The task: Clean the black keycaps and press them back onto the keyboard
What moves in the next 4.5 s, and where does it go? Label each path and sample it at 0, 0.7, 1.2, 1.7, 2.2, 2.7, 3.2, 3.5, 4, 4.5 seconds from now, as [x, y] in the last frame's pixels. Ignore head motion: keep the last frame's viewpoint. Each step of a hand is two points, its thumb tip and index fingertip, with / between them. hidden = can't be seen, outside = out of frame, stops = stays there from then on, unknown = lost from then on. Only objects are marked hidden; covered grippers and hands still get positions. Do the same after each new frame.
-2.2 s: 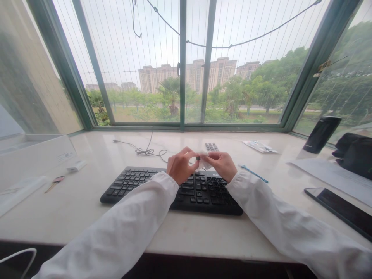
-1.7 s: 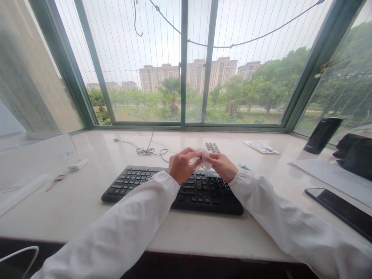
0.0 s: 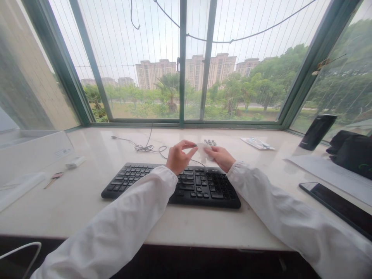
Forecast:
white cleaning wipe: [202, 152] [196, 152] [192, 152] stops
black keycap: [196, 146] [205, 163] [208, 166] [208, 170] stops
left hand: [197, 149]/[195, 147] [208, 167]/[209, 163] [212, 170]/[208, 168] [208, 171]/[207, 171] [208, 174]/[207, 172] [209, 172]/[208, 173] [209, 173]/[209, 173] [209, 174]/[208, 174] [210, 172]/[205, 172] [210, 171]/[205, 171]
right hand: [202, 148]/[201, 150] [209, 162]/[209, 167] [211, 166]/[208, 169] [208, 170]/[211, 174] [207, 170]/[211, 173] [208, 170]/[209, 173] [210, 171]/[209, 172] stops

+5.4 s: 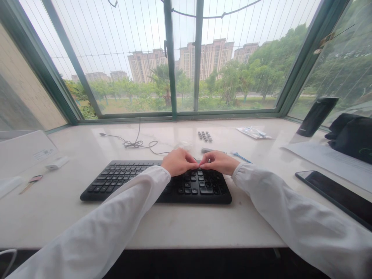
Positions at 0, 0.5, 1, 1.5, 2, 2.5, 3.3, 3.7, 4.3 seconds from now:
left hand: [199, 166]/[196, 166] [199, 167]/[196, 166] [199, 165]/[198, 166] [199, 168]/[198, 167] [199, 168]/[198, 167] [199, 168]/[197, 168] [198, 167]/[197, 167] [197, 161]/[195, 161] [178, 149]/[176, 153]
right hand: [201, 167]/[202, 167] [201, 167]/[202, 168] [200, 167]/[202, 168] [201, 167]/[203, 168] [200, 167]/[202, 168] [200, 167]/[202, 168] [199, 168]/[201, 167] [201, 163]/[202, 163] [213, 149]/[214, 150]

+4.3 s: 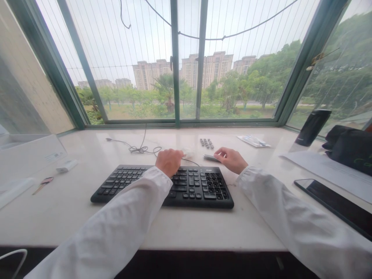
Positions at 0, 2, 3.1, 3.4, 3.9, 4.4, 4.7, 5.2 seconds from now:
left hand: [182, 155]/[180, 159] [184, 152]/[180, 150] [190, 154]/[188, 155] [190, 153]/[190, 152] [189, 151]/[189, 148] stops
right hand: [215, 156]/[216, 157] [182, 147]/[185, 152] [187, 152]/[188, 153] [189, 151]/[187, 153] [190, 147]/[189, 151] [193, 144]/[190, 151] [193, 144]/[191, 152] [190, 148]/[188, 152]

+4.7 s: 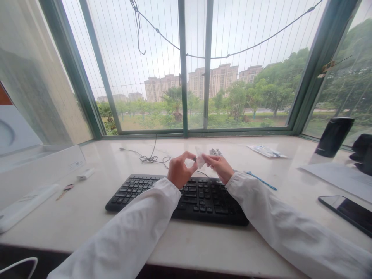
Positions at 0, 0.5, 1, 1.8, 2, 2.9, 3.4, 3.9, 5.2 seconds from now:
white cleaning wipe: [200, 158] [199, 165] [199, 171] [199, 163] [199, 156] [200, 157] [205, 157] [202, 164] [199, 165]
black keycap: [196, 159] [196, 160] [195, 166] [198, 160] [199, 162] [200, 161] [196, 159] [197, 161] [215, 177]
left hand: [197, 163]/[196, 159] [197, 163]/[198, 158] [200, 167]/[199, 156] [200, 162]/[201, 159] [203, 165]/[202, 157] [200, 162]/[200, 159] [197, 161]/[196, 158] [201, 164]/[201, 159] [212, 179]/[211, 178]
right hand: [202, 155]/[201, 163] [199, 158]/[197, 162] [197, 165]/[194, 166] [200, 159]/[197, 162] [200, 159]/[197, 161] [199, 159]/[197, 159] [202, 156]/[202, 158] [201, 158]/[200, 166] [217, 176]/[212, 175]

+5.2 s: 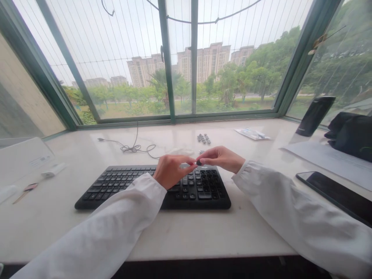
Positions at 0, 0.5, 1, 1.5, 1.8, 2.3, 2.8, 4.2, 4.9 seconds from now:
black keycap: [199, 163] [199, 162] [198, 164] [199, 163] [198, 164] [199, 162] [201, 165] [201, 169] [202, 171]
left hand: [196, 165]/[195, 164] [198, 168]/[197, 162] [196, 168]/[200, 163] [199, 166]/[198, 164] [200, 169]/[197, 164] [199, 166]/[196, 163] [200, 171]/[198, 166] [201, 173]/[199, 170] [202, 173]/[199, 171]
right hand: [200, 162]/[196, 161] [200, 165]/[201, 163] [200, 163]/[200, 166] [199, 161]/[198, 171] [200, 166]/[195, 168] [201, 159]/[195, 162] [204, 168]/[198, 164] [203, 169]/[202, 169] [205, 173]/[202, 170]

